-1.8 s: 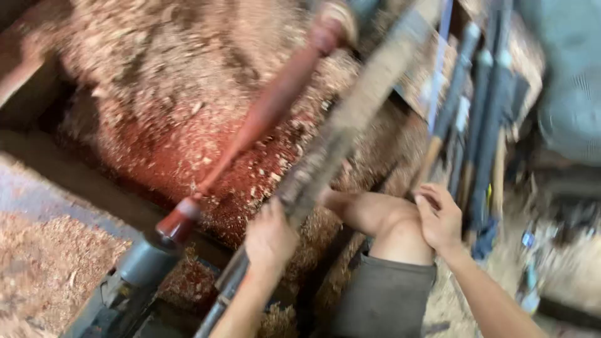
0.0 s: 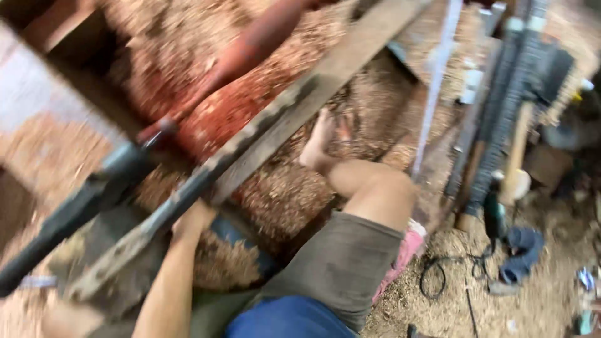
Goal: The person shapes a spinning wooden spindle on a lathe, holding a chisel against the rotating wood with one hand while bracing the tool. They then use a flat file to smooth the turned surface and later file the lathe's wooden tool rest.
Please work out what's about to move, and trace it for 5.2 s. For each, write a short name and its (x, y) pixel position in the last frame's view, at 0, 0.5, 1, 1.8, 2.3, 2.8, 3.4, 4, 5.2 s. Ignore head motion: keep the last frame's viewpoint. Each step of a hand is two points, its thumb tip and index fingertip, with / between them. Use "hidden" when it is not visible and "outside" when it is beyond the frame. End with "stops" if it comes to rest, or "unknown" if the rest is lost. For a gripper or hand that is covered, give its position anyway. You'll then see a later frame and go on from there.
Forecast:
long turning chisel with black-wrapped handle: hidden (506, 165) (363, 198) (337, 178) (338, 174) (342, 169) (348, 165) (354, 160) (349, 163)
knobby wooden tool-rest pole with holes: (193, 188) (190, 201) (209, 199) (262, 154) hidden hidden (246, 152) stops
left hand: (217, 208)/(198, 178) (220, 234)/(204, 211) (217, 215)/(204, 175) (296, 137)/(303, 98) (295, 134)/(301, 99) (291, 135)/(298, 100) (294, 135)/(296, 99) (295, 136)/(294, 96) (297, 137)/(290, 116)

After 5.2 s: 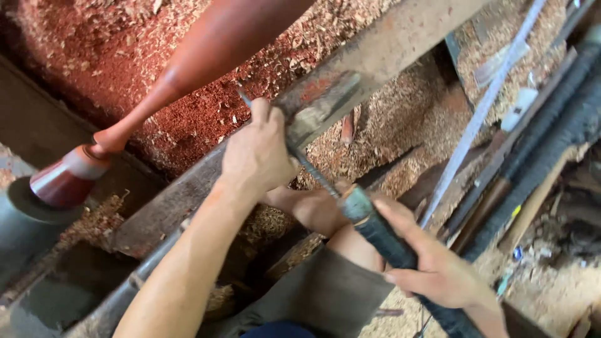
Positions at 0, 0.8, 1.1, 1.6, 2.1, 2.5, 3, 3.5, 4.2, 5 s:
long turning chisel with black-wrapped handle: (360, 208) (329, 231) (333, 228) (342, 221) (349, 216) (354, 211) (359, 208) (300, 258) (279, 248) (292, 242)
knobby wooden tool-rest pole with holes: (202, 216) (202, 216) (202, 216) (202, 216) (202, 216) (202, 216) (196, 248) (173, 221) (172, 238) (163, 220)
left hand: (282, 158)/(272, 121) (271, 165)/(266, 135) (270, 167)/(266, 137) (271, 167)/(265, 139) (274, 167)/(266, 141) (276, 168)/(266, 143) (276, 179)/(263, 132) (261, 182)/(236, 143) (249, 177)/(225, 153) (254, 172)/(225, 156)
right hand: (395, 278)/(382, 204) (343, 305)/(348, 230) (353, 302)/(352, 227) (366, 294)/(360, 220) (379, 284)/(367, 209) (388, 276)/(373, 202) (403, 270)/(379, 200) outside/(321, 259) (292, 331)/(300, 251) (316, 325)/(317, 250)

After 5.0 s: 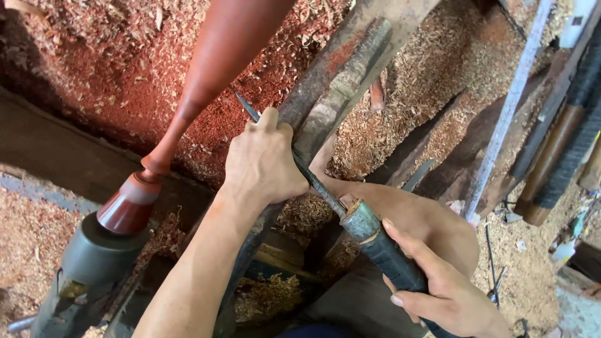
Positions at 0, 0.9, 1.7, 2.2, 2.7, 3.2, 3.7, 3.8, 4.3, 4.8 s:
long turning chisel with black-wrapped handle: (362, 224) (376, 211) (371, 209) (347, 226) (351, 223) (357, 218) (363, 210) (366, 208) (370, 201) (375, 201)
left hand: (314, 157)/(278, 144) (295, 171)/(276, 147) (303, 175)/(273, 144) (313, 161)/(271, 145) (321, 156)/(267, 147) (326, 157)/(269, 145) (325, 160)/(271, 146) (324, 168)/(271, 145) (311, 181)/(270, 151) (294, 174)/(274, 151)
right hand: (400, 305)/(385, 228) (421, 276)/(405, 209) (419, 280)/(396, 203) (373, 301)/(370, 226) (382, 299)/(373, 221) (393, 293)/(379, 214) (404, 283)/(384, 206) (406, 280)/(386, 203) (419, 269)/(392, 195) (420, 262)/(393, 185)

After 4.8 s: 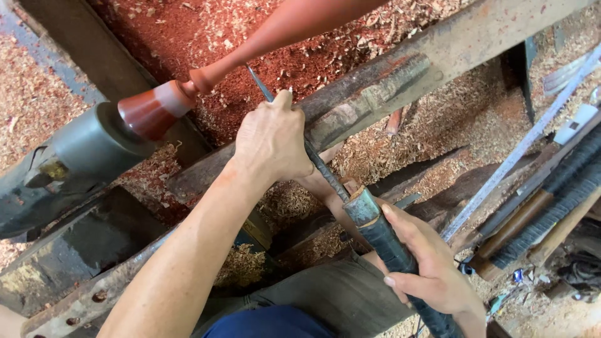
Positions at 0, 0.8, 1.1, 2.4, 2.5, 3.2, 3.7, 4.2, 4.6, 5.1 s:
long turning chisel with black-wrapped handle: (363, 210) (339, 222) (334, 224) (373, 239) (377, 235) (357, 210) (357, 208) (357, 206) stops
left hand: (297, 163)/(284, 136) (283, 157)/(277, 131) (282, 153)/(279, 132) (302, 155)/(312, 105) (300, 157)/(307, 105) (294, 154)/(281, 128) (291, 152)/(276, 127) (292, 150)/(278, 124) (293, 151)/(276, 126) (292, 148)/(282, 122)
right hand: (385, 278)/(386, 200) (350, 300)/(362, 228) (340, 301)/(356, 228) (409, 319)/(398, 245) (417, 304)/(403, 229) (397, 273)/(378, 205) (396, 267)/(379, 202) (398, 265)/(381, 199) (397, 263)/(379, 197) (395, 258)/(378, 195)

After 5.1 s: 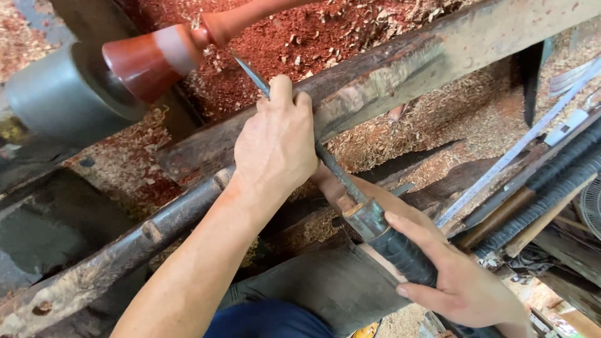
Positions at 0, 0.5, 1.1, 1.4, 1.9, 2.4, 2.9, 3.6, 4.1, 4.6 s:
long turning chisel with black-wrapped handle: (368, 222) (378, 218) (378, 218) (374, 221) (366, 222) (360, 223) (365, 221) (379, 213) (381, 212) (374, 214)
left hand: (304, 149)/(296, 116) (302, 139)/(293, 120) (303, 140)/(292, 120) (301, 139)/(289, 119) (300, 140)/(290, 116) (301, 139)/(289, 113) stops
right hand: (402, 289)/(392, 215) (412, 286)/(399, 210) (412, 286)/(402, 214) (407, 287)/(397, 215) (398, 290)/(391, 219) (386, 297)/(381, 223) (394, 288)/(390, 218) (414, 275)/(401, 204) (418, 277)/(405, 205) (410, 282)/(396, 209)

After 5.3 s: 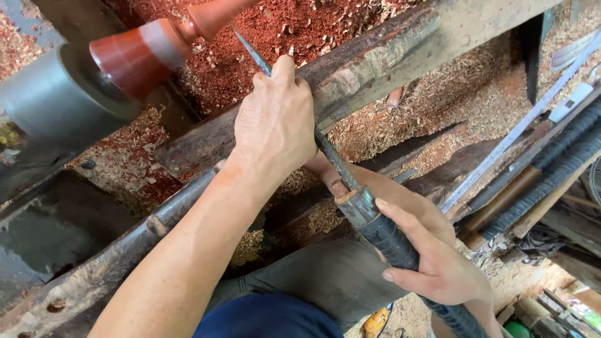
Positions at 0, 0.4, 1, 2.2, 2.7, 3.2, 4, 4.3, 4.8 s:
long turning chisel with black-wrapped handle: (361, 207) (346, 214) (328, 220) (340, 218) (351, 212) (362, 206) (340, 213) (330, 217) (315, 220)
left hand: (297, 131)/(286, 103) (313, 163)/(281, 107) (296, 147)/(281, 104) (287, 139)/(285, 105) (307, 137)/(286, 102) (306, 145)/(283, 101) (306, 137)/(278, 99) (302, 144)/(277, 101) (319, 141)/(276, 103)
right hand: (387, 278)/(379, 207) (369, 288)/(367, 215) (339, 297)/(348, 225) (359, 289)/(359, 221) (375, 279)/(370, 214) (390, 270)/(381, 202) (361, 283)/(361, 213) (346, 290)/(352, 219) (319, 295)/(334, 224)

